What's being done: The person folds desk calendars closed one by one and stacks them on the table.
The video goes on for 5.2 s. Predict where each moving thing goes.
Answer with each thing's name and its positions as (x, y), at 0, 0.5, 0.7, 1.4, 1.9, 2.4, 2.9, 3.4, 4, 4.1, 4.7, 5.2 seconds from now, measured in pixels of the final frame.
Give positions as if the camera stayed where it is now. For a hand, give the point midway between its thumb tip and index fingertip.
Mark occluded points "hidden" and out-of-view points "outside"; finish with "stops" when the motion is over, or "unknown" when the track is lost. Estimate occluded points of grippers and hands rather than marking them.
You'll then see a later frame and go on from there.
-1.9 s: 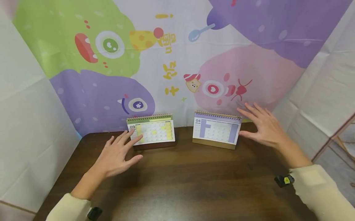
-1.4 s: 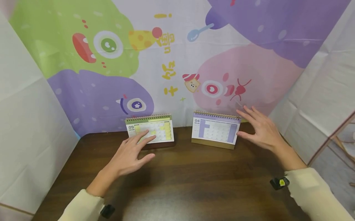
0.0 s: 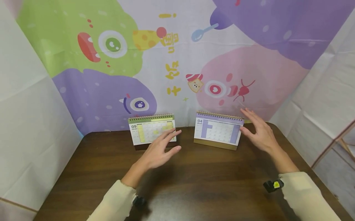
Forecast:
left hand: (179, 137) (185, 136) (186, 135) (189, 135) (191, 132) (191, 129) (194, 128) (193, 127) (195, 126) (195, 126) (197, 127) (198, 127)

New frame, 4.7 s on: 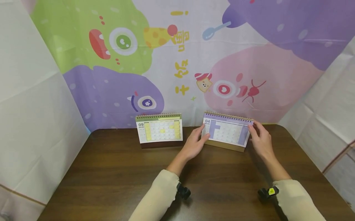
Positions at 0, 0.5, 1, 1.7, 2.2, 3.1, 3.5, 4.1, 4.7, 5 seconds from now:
right hand: (246, 122) (245, 122) (247, 124) (248, 128) (247, 124) (244, 128) (242, 130) stops

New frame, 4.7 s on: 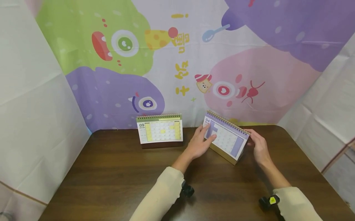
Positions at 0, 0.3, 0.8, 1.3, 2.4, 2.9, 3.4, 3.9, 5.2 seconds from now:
left hand: (209, 127) (210, 128) (210, 128) (211, 128) (211, 127) (211, 120) (214, 119) (216, 120) unknown
right hand: (242, 131) (242, 132) (240, 135) (239, 135) (239, 135) (243, 141) (247, 144) stops

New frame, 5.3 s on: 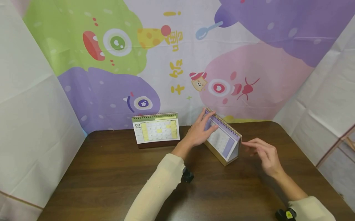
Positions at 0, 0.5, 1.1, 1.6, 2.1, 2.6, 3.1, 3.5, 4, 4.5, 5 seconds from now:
right hand: (245, 143) (245, 143) (241, 139) (237, 138) (237, 139) (237, 139) (238, 140) (237, 138) (242, 135) (243, 133) (244, 128)

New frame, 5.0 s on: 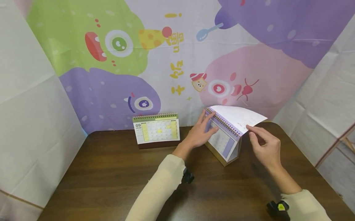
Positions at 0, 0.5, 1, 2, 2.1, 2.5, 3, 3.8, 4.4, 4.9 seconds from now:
right hand: (244, 129) (239, 129) (235, 132) (231, 138) (231, 138) (229, 141) (228, 143) (232, 139) (241, 139) (243, 141)

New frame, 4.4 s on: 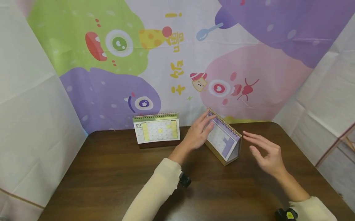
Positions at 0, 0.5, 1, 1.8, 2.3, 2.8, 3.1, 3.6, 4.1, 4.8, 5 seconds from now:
right hand: (242, 139) (243, 141) (244, 140) (245, 141) (246, 140) (247, 138) (247, 135) (247, 133) (245, 131) (238, 134) (236, 134)

